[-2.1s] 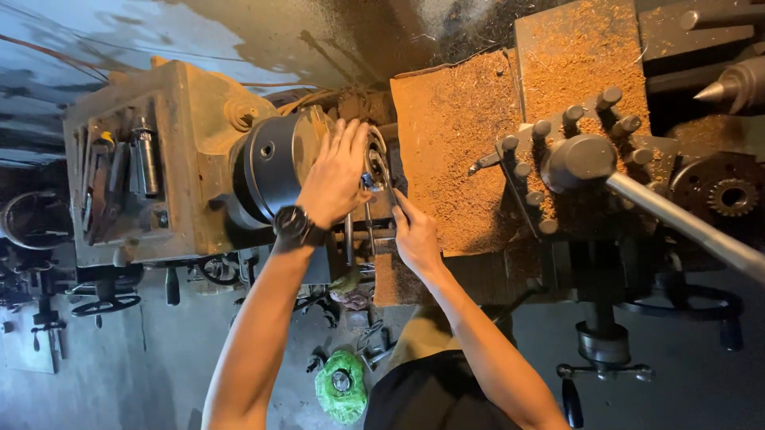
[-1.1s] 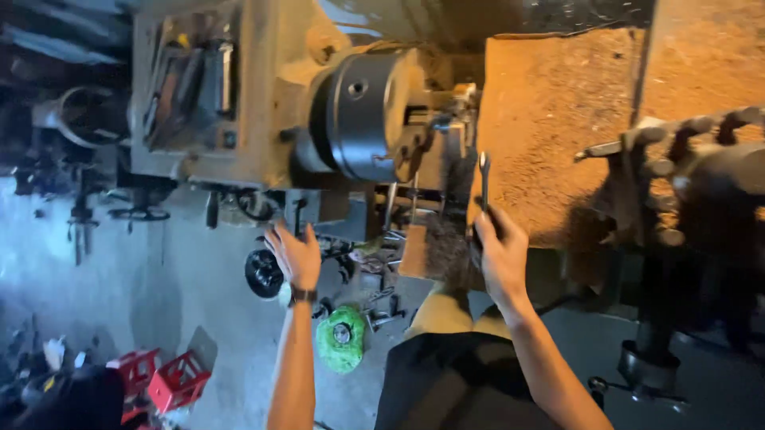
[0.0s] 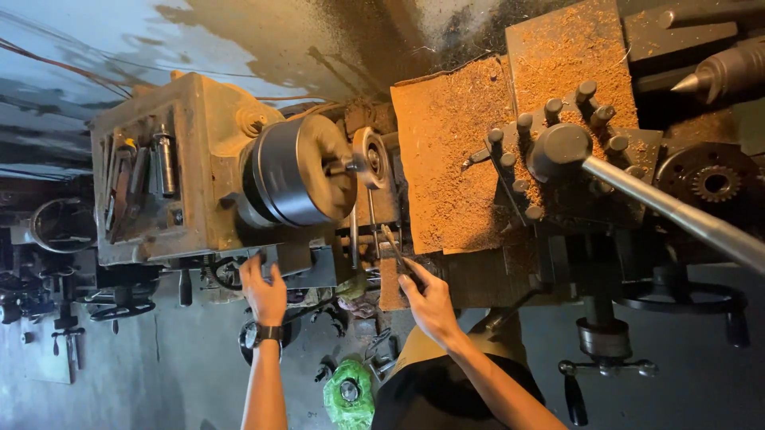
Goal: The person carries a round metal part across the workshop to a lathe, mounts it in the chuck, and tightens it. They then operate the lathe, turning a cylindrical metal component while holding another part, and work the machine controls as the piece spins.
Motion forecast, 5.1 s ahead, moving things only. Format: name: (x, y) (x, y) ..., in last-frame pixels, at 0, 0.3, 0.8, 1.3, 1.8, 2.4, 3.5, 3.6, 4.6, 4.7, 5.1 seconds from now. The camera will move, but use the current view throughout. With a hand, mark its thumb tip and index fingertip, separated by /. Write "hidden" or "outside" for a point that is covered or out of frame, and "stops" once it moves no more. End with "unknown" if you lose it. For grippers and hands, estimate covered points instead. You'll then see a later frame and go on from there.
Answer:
steel open-end wrench: (400, 259) (403, 260) (397, 198) (397, 180) (395, 194) (386, 262) (398, 255) (399, 254) (393, 225) (391, 214) (390, 244)
left hand: (274, 265)/(259, 254) (305, 249)/(298, 234) (364, 192)/(345, 140) (368, 188)/(364, 121) (316, 276)/(304, 263) (267, 272)/(264, 278) (334, 246)/(327, 229) (336, 243)/(329, 226) (257, 148)/(255, 137) (256, 149)/(255, 138) (263, 151)/(249, 136)
right hand: (402, 278)/(401, 261) (406, 279)/(405, 260) (403, 219)/(405, 199) (407, 194)/(396, 164) (398, 210)/(398, 202) (391, 282)/(390, 261) (401, 276)/(402, 255) (403, 276)/(404, 255) (382, 258)/(395, 235) (380, 247)/(389, 223) (389, 269)/(392, 254)

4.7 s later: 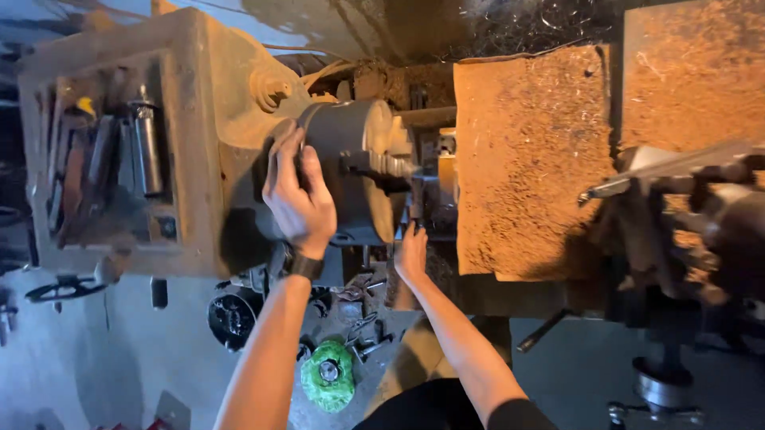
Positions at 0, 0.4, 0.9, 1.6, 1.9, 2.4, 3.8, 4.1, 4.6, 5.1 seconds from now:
steel open-end wrench: (415, 211) (417, 249) (407, 230) stops
cylindrical brass tapping bar: hidden hidden hidden hidden (547, 330) (458, 117) (502, 340) (512, 342) stops
small black switch lever: (270, 288) (270, 288) (270, 288) (270, 288) (270, 288) (270, 288) (250, 274) (256, 277) (262, 291) (262, 291)
left hand: (306, 149)/(302, 130) (314, 151)/(294, 127) (428, 292)/(437, 293) (466, 300)/(465, 286) (483, 239)/(462, 204) (489, 191)/(472, 166) (255, 278)/(248, 285) (272, 278)/(263, 282) (287, 290)/(268, 282) (423, 304)/(415, 284)
right hand: (400, 248)/(412, 221) (415, 279)/(419, 261) outside (684, 405)/(702, 376) (548, 366)/(531, 323) (480, 143)/(455, 95) (488, 365)/(487, 341) (497, 363)/(495, 339) stops

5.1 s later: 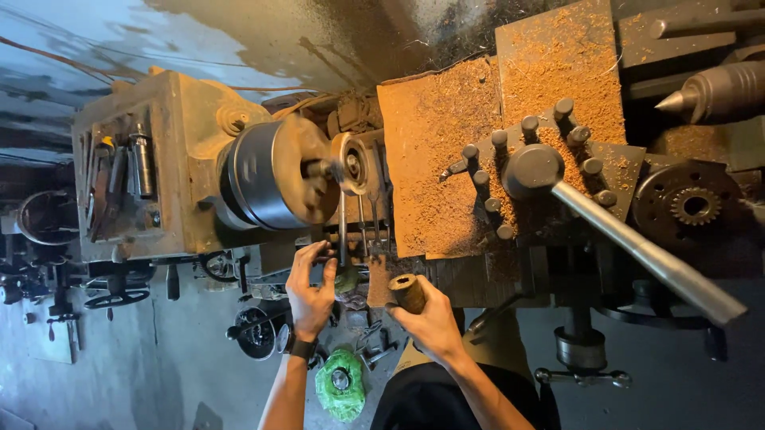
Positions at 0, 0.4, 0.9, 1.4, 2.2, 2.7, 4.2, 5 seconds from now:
cylindrical brass tapping bar: (406, 294) (405, 292) (389, 277) (387, 251) (337, 107) (330, 101) (382, 297) (385, 296)
left hand: (332, 259)/(325, 243) (308, 234)/(284, 214) (323, 219)/(267, 189) (293, 164)/(265, 114) (388, 179)/(391, 165) (385, 182)/(383, 168) (246, 262)/(236, 276) (314, 269)/(305, 252)
right hand: (390, 308)/(394, 291) (391, 307)/(394, 289) (372, 291)/(376, 277) (377, 271)/(381, 243) (348, 132)/(326, 92) (336, 135)/(319, 86) (378, 316)/(375, 282) (378, 314)/(380, 280)

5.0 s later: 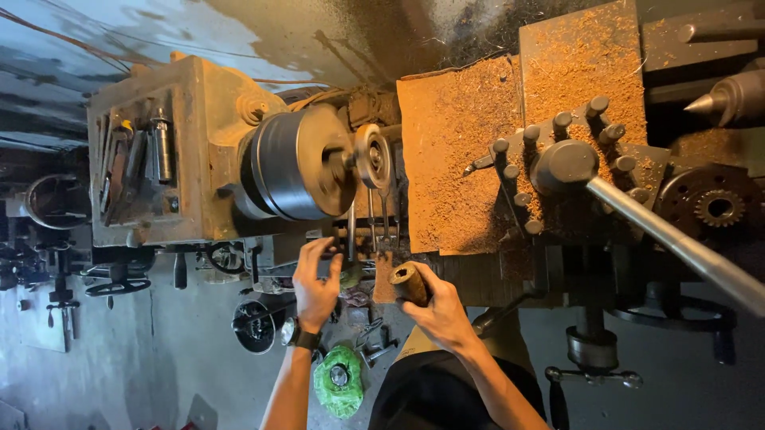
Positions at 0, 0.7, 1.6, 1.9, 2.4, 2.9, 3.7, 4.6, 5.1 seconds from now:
cylindrical brass tapping bar: (409, 284) (411, 283) (410, 232) (360, 128) (351, 84) (371, 144) (397, 285) (402, 293) (401, 295)
left hand: (336, 255)/(328, 238) (348, 254)/(343, 239) (369, 222)/(360, 209) (399, 186)/(390, 169) (405, 171)/(402, 154) (399, 188)/(404, 177) (262, 267)/(258, 275) (258, 262)/(243, 251) (271, 231)/(256, 217)
right hand: (402, 302)/(404, 268) (407, 302)/(406, 268) (398, 252)/(400, 218) (374, 145)/(363, 103) (354, 113)/(342, 75) (355, 167)/(360, 137) (381, 301)/(386, 284) (389, 309)/(392, 291) (384, 309)/(390, 293)

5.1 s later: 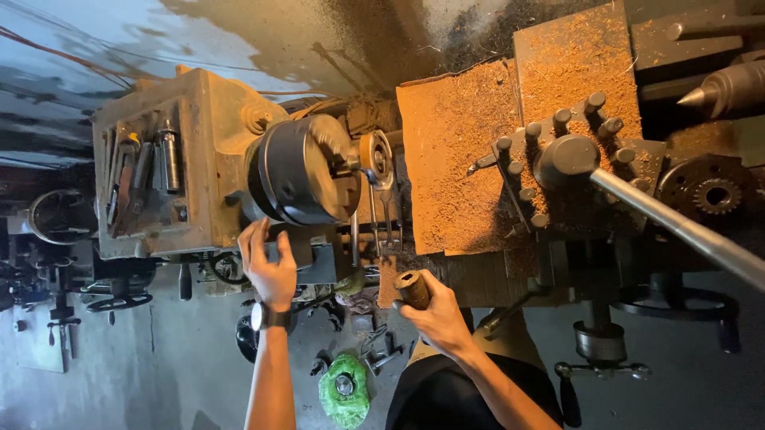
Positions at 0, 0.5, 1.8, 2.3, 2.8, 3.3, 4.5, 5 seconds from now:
cylindrical brass tapping bar: (412, 290) (408, 276) (365, 127) (392, 220) (382, 256) (386, 257) (401, 256) (406, 253)
round metal part with shaft: (377, 159) (377, 159) (393, 163) (371, 158) stops
small black switch lever: (261, 271) (260, 275) (260, 275) (260, 275) (284, 264) (267, 269) hidden hidden
left hand: (281, 232)/(266, 218) (346, 205)/(296, 153) (410, 179)/(405, 165) (318, 262)/(315, 255) (292, 271)/(291, 279) (278, 263)/(262, 270) (290, 148)/(274, 121) (283, 125)/(282, 118)
right hand: (396, 304)/(402, 289) (393, 289)/(398, 276) (384, 122)/(356, 105) (372, 227)/(380, 211) (361, 269)/(369, 260) (366, 270)/(375, 262) (382, 268)/(387, 255) (386, 265)/(393, 255)

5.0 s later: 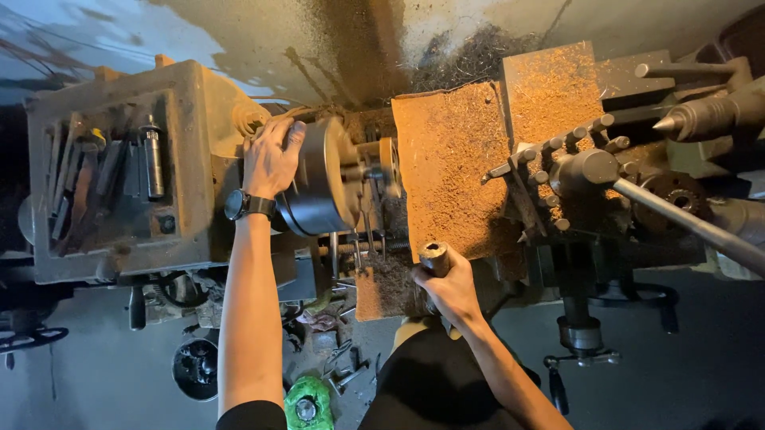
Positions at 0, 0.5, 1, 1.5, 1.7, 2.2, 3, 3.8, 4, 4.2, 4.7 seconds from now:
cylindrical brass tapping bar: (435, 260) (434, 262) (437, 255) (463, 194) (451, 135) (448, 103) (442, 243) (451, 259) stops
left hand: (303, 127)/(292, 119) (303, 127)/(291, 120) (353, 211)/(312, 162) (343, 163)/(332, 121) (380, 181)/(375, 122) (392, 186)/(384, 137) (316, 254)/(295, 248) (256, 287)/(247, 286) (248, 297)/(238, 283) (257, 288)/(238, 280) (301, 258)/(293, 243)
right hand: (414, 274)/(420, 263) (415, 276)/(420, 266) (417, 271)/(421, 258) (433, 187)/(444, 174) (430, 130)/(437, 125) (428, 99)/(432, 97) (416, 243)/(425, 240) (425, 263)/(435, 261) stops

